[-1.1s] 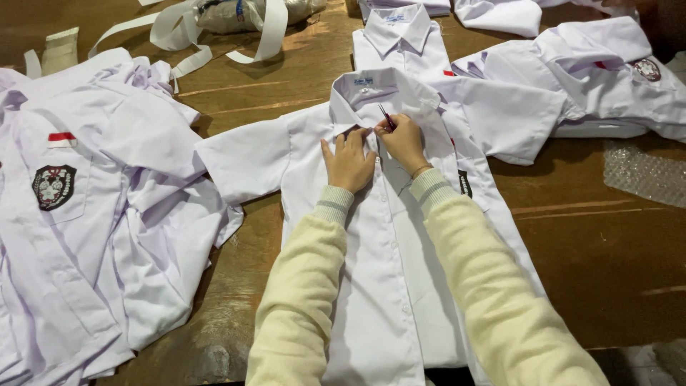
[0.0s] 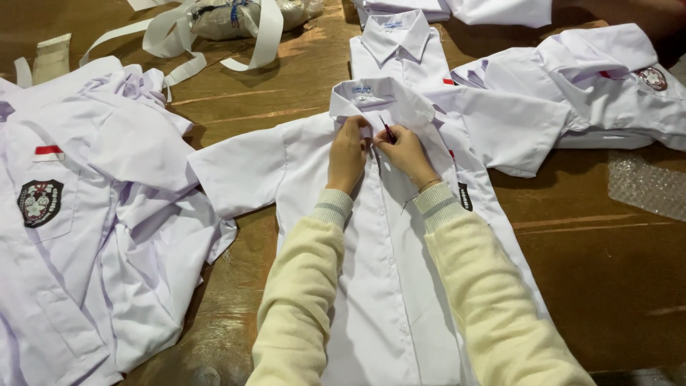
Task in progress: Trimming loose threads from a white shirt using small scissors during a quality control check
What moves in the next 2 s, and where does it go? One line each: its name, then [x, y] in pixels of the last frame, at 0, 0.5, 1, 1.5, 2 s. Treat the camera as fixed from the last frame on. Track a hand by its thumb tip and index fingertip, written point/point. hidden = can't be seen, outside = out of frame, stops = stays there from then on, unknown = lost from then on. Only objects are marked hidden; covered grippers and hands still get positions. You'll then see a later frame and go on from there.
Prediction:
left hand: [368, 142]/[365, 124] [367, 140]/[366, 128] [372, 128]/[371, 124] [365, 129]/[364, 128] [362, 128]/[365, 126]
right hand: [373, 140]/[376, 136] [378, 135]/[380, 132] [377, 128]/[382, 130] [380, 121]/[382, 122] [374, 138]/[384, 126]

